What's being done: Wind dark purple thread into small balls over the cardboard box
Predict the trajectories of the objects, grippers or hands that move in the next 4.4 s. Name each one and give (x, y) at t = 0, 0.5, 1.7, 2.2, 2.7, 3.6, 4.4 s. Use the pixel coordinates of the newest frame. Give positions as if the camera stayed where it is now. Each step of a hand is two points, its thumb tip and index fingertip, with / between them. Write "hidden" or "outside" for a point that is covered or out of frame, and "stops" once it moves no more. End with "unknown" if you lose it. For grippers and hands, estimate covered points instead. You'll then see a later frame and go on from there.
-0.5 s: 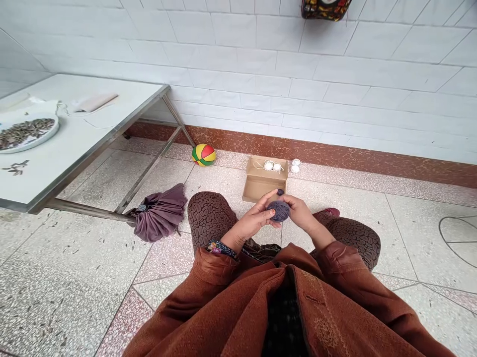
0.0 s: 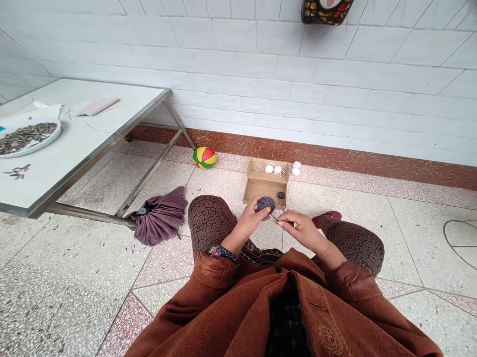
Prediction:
large dark purple thread ball: (266, 206) (279, 216) (267, 200) (272, 206) (269, 201) (271, 205) (272, 207)
left hand: (272, 208)/(268, 197) (278, 218)/(279, 197) (273, 203)/(268, 191) (278, 217)/(278, 195) (273, 208)/(267, 189) (272, 212)/(271, 195) (273, 212)/(274, 200)
right hand: (278, 221)/(278, 225) (278, 204)/(278, 210) (274, 217)/(273, 222) (278, 207)/(280, 212) (274, 220)/(274, 225) (277, 217)/(277, 223) (274, 219)/(274, 225)

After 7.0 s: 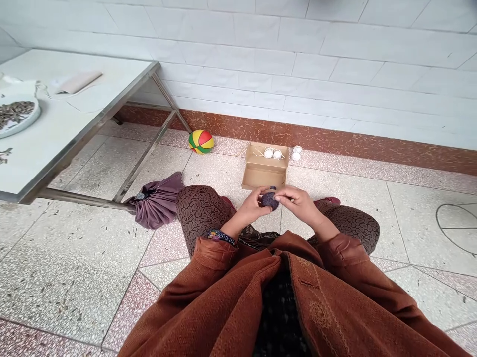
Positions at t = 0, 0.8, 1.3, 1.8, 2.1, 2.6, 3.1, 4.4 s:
large dark purple thread ball: (270, 200) (266, 183) (276, 192) (277, 204) (280, 202) (270, 194) (267, 189) (279, 207)
left hand: (272, 211)/(272, 190) (272, 192)/(270, 179) (276, 200)/(278, 180) (280, 214)/(281, 189) (277, 211)/(283, 184) (275, 205)/(269, 180) (272, 194)/(265, 177) (277, 214)/(285, 190)
right hand: (276, 198)/(274, 201) (271, 191)/(272, 195) (280, 192)/(282, 198) (282, 197)/(280, 199) (284, 195)/(285, 201) (275, 201)/(275, 204) (273, 205)/(274, 210) (283, 193)/(282, 199)

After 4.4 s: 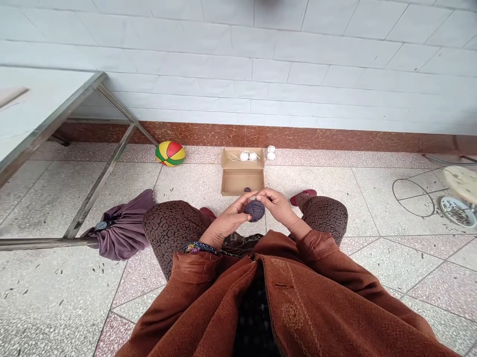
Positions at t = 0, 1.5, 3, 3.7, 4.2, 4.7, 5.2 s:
large dark purple thread ball: (255, 210) (248, 200) (243, 201) (241, 208) (242, 209) (234, 203) (240, 205)
left hand: (253, 218)/(258, 193) (247, 207)/(252, 189) (242, 211)/(245, 190) (243, 222)/(242, 192) (244, 222)/(240, 186) (240, 212)/(231, 184) (245, 217)/(234, 182)

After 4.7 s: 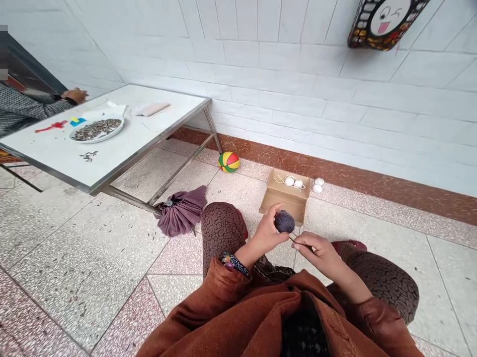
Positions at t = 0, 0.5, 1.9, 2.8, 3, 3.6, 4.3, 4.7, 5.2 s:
large dark purple thread ball: (284, 222) (293, 227) (289, 224) (287, 223) (292, 232) (304, 249) (284, 222) (300, 237) (286, 226)
left hand: (288, 233)/(286, 203) (296, 242)/(291, 203) (292, 236)/(291, 208) (293, 234)/(291, 212) (294, 245)/(300, 219) (300, 249)/(306, 219) (292, 230)/(287, 213) (301, 247)/(300, 219) (293, 237)/(288, 221)
right hand: (294, 242)/(294, 248) (296, 231)/(295, 239) (294, 236)/(295, 244) (294, 240)/(295, 246) (298, 234)/(295, 238) (301, 226)/(300, 230) (297, 248)/(295, 252) (303, 225)/(301, 229) (298, 238)/(293, 240)

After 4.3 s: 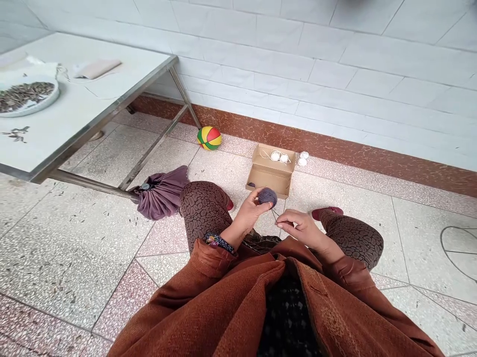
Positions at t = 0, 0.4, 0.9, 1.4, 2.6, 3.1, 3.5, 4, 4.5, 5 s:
large dark purple thread ball: (267, 198) (282, 211) (269, 202) (270, 203) (278, 209) (280, 218) (269, 206) (273, 206) (273, 206) (281, 221)
left hand: (275, 205)/(270, 189) (283, 220)/(283, 193) (276, 211)/(271, 197) (276, 211)/(271, 190) (278, 219)/(277, 190) (279, 229)/(282, 195) (272, 213)/(268, 187) (272, 214)/(277, 193) (275, 212)/(277, 196) (279, 219)/(283, 200)
right hand: (279, 221)/(278, 225) (286, 199)/(284, 204) (281, 212)/(276, 214) (276, 219)/(275, 224) (281, 206)/(281, 213) (285, 203)/(283, 206) (276, 223)/(276, 228) (279, 208)/(279, 214) (278, 213)/(279, 219) (281, 204)/(279, 207)

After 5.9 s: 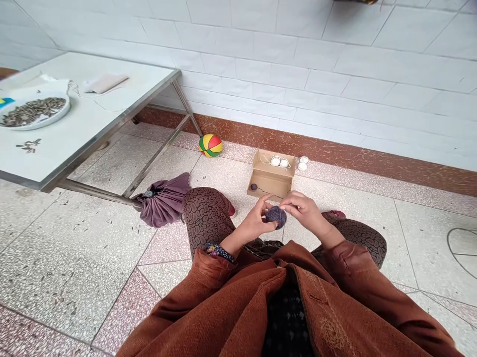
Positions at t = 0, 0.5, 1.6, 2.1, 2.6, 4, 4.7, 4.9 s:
large dark purple thread ball: (276, 217) (266, 207) (279, 202) (275, 170) (276, 146) (292, 167) (285, 159) (293, 164)
left hand: (279, 225)/(276, 196) (272, 210)/(267, 201) (277, 207)/(283, 184) (279, 174)/(279, 158) (277, 148)/(279, 143) (295, 164)/(296, 154) (292, 162)/(289, 150) (296, 167)/(295, 151)
right hand: (280, 207)/(278, 211) (275, 228)/(273, 232) (284, 190)/(284, 194) (286, 176)/(284, 179) unknown

